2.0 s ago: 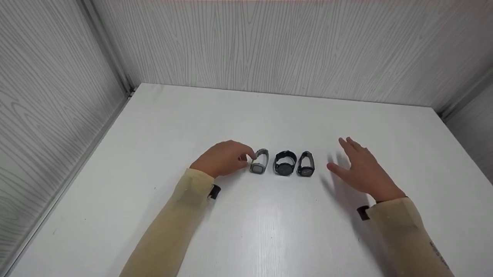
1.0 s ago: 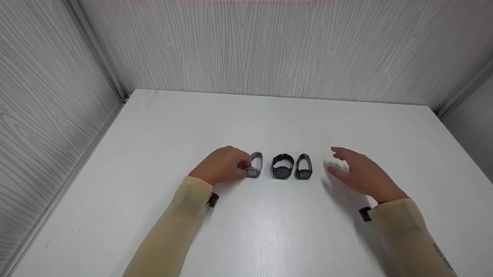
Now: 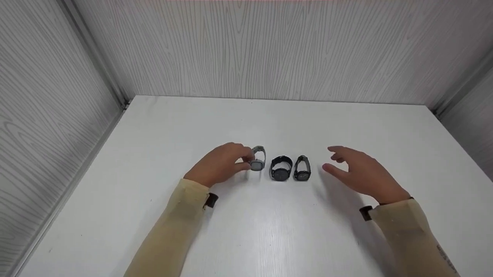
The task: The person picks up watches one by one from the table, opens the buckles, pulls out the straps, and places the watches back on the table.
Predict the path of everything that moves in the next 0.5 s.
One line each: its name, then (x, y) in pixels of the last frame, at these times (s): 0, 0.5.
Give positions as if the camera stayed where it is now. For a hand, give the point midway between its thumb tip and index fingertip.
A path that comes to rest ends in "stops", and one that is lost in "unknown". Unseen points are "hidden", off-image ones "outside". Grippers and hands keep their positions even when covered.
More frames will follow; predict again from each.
gray wristwatch: (258, 159) (260, 147)

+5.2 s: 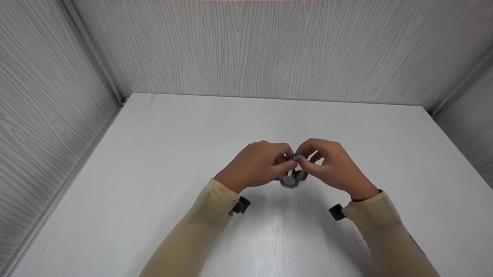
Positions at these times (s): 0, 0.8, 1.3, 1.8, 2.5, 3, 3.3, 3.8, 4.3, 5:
right hand: (293, 155) (294, 158) (294, 158) (292, 152) (291, 157) (297, 145) stops

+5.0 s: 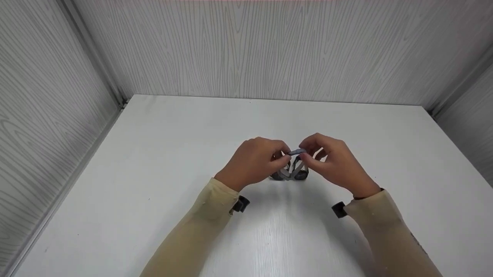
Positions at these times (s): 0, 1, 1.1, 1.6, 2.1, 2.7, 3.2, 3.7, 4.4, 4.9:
right hand: (297, 149) (297, 148) (295, 147) (294, 156) (297, 152) (293, 158) (295, 155) (293, 154) (299, 148) (292, 156)

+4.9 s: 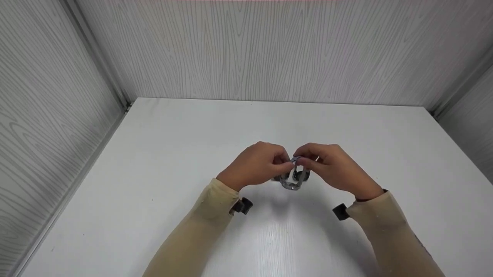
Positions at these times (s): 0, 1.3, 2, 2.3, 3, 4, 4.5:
gray wristwatch: (292, 175) (278, 176) stops
left hand: (287, 164) (279, 161) stops
right hand: (292, 158) (282, 157) stops

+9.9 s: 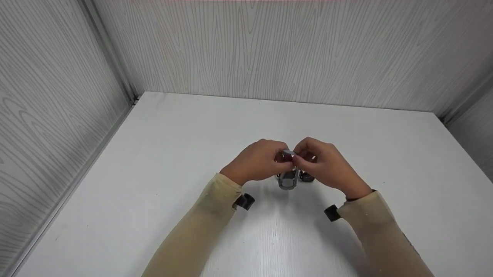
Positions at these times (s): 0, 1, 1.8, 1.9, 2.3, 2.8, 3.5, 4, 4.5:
left hand: (287, 161) (290, 157) (290, 156) (291, 154) (291, 153) (290, 154) (288, 157) (286, 158) (292, 152)

